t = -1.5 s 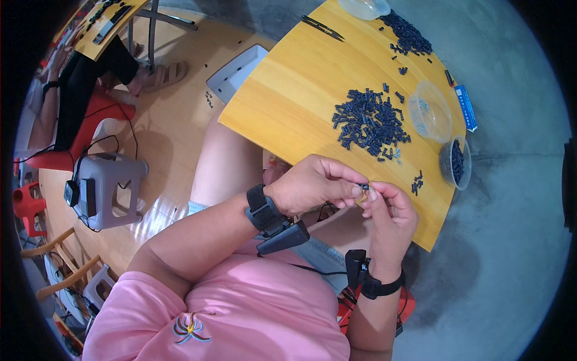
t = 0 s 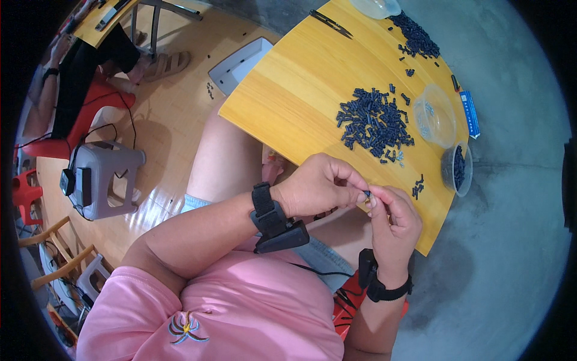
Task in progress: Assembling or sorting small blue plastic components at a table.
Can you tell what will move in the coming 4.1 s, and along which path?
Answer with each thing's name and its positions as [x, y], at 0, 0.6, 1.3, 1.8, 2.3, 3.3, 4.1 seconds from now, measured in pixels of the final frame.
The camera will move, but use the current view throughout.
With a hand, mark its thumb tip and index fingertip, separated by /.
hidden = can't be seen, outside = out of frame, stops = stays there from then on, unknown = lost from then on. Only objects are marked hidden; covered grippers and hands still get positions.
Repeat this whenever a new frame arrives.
small dark blue plastic sleeve: [367, 193] [370, 185] [366, 185] [366, 185] [365, 192] [360, 165] [358, 165]
left hand: [362, 197]/[366, 190] [365, 188]/[367, 183] [363, 173]/[366, 181] [362, 188]/[363, 191] [358, 196]/[359, 197] [357, 165]/[356, 166] [352, 166]/[354, 166]
right hand: [375, 201]/[374, 191] [372, 201]/[381, 176] [362, 193]/[375, 176] [360, 199]/[372, 178] [359, 205]/[373, 187] [390, 197]/[394, 190] [395, 159]/[396, 157]

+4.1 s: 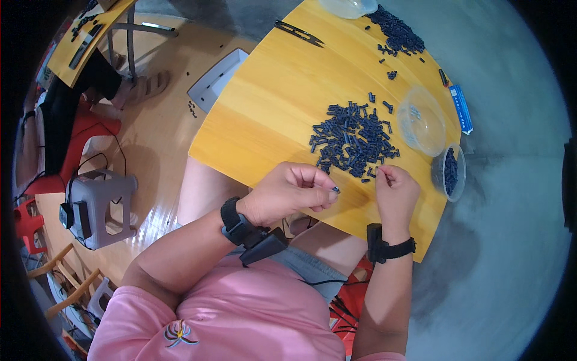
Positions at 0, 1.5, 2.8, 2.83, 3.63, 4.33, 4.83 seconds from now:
small dark blue plastic sleeve: [335, 190] [346, 222] [349, 238] [350, 238] [351, 224] [344, 226] [344, 225]
small dark blue plastic pin: [379, 167] [357, 222] [355, 240] [358, 240] [357, 225] [351, 226] [350, 225]
left hand: [329, 192]/[331, 191] [338, 227]/[346, 221] [341, 240]/[352, 233] [342, 240]/[352, 234] [342, 229]/[346, 224] [340, 236]/[345, 225] [339, 233]/[344, 223]
right hand: [380, 172]/[381, 169] [359, 227]/[362, 220] [363, 241]/[361, 238] [362, 241]/[361, 237] [357, 232]/[363, 222] [355, 230]/[356, 221] [356, 230]/[356, 221]

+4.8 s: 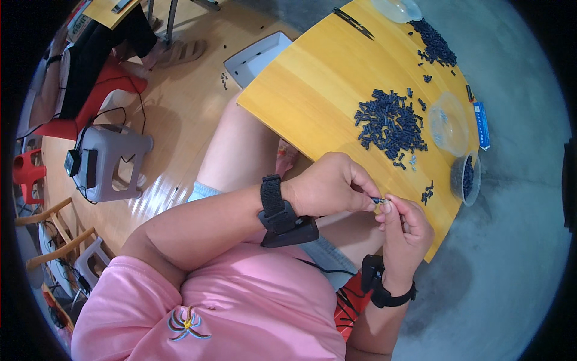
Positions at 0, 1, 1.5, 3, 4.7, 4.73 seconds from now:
small dark blue plastic sleeve: [377, 200] [369, 202] [368, 204] [370, 189] [379, 197] [381, 198]
left hand: [372, 206]/[377, 198] [363, 209]/[366, 204] [363, 209]/[364, 205] [368, 191]/[369, 190] [369, 201]/[370, 205] [370, 202]/[371, 206]
right hand: [386, 206]/[388, 198] [379, 205]/[379, 199] [380, 205]/[377, 200] [361, 198]/[379, 179] [363, 209]/[376, 205] [366, 209]/[379, 206]

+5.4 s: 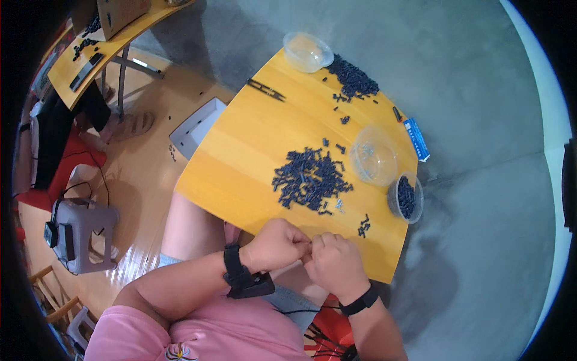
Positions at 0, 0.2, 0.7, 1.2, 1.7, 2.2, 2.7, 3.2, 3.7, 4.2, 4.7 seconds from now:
left hand: [305, 247]/[307, 250] [306, 245]/[310, 248] [306, 241]/[304, 247] [306, 251]/[306, 255] [314, 246]/[314, 252] [317, 240]/[325, 244] [317, 239]/[321, 245] [311, 238]/[316, 245] [314, 232]/[323, 242] [319, 234]/[325, 246] [316, 241]/[320, 248]
right hand: [308, 256]/[317, 249] [310, 254]/[318, 247] [313, 251]/[317, 246] [309, 259]/[314, 253] [311, 258]/[320, 255] [311, 255]/[327, 236] [312, 251]/[323, 237] [309, 251]/[318, 245] [313, 245]/[323, 224] [314, 246]/[324, 230] [311, 255]/[324, 249]

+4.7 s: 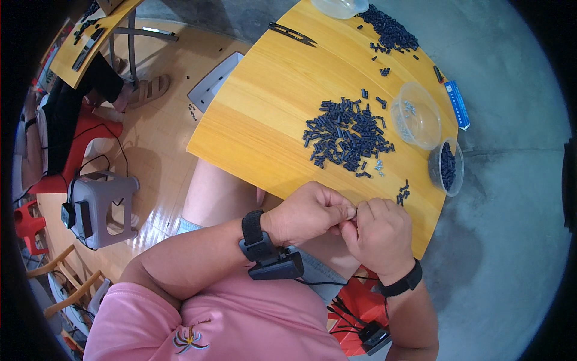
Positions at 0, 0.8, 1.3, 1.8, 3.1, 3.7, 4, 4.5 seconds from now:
left hand: [352, 209]/[356, 217] [351, 198]/[360, 214] [351, 215]/[353, 219] [342, 217]/[344, 222] [323, 167]/[330, 170] [310, 145]/[321, 148] stops
right hand: [345, 225]/[360, 219] [348, 220]/[360, 199] [343, 227]/[352, 210] [334, 228]/[347, 206] [462, 170]/[459, 171] [370, 209]/[376, 199] [374, 184]/[376, 182] [373, 179]/[375, 177]

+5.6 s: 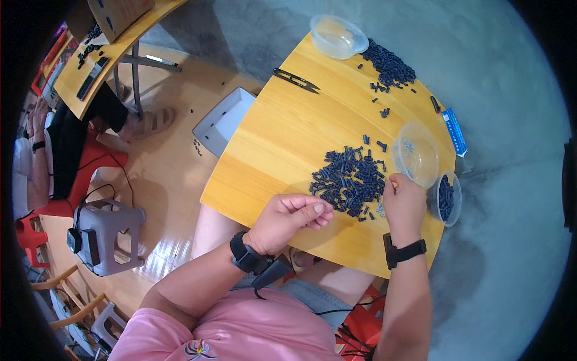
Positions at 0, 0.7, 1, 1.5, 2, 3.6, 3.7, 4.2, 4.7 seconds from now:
small dark blue plastic sleeve: hidden [382, 178] [384, 177] [336, 237] [338, 244] [343, 243] [340, 244] [345, 249] [344, 251]
left hand: [318, 206]/[329, 207] [319, 208]/[329, 209] [318, 209]/[329, 208] [331, 236]/[335, 229] [330, 240]/[336, 232] [334, 238]/[342, 241] [333, 236]/[341, 242] [337, 246]/[344, 248] [335, 248]/[341, 251]
right hand: [387, 183]/[389, 181] [381, 178]/[383, 177] [384, 180]/[387, 179] [336, 245]/[341, 236] [339, 250]/[344, 241] [342, 252]/[346, 238] [342, 251]/[346, 239] [346, 253]/[348, 243] [345, 256]/[346, 248]

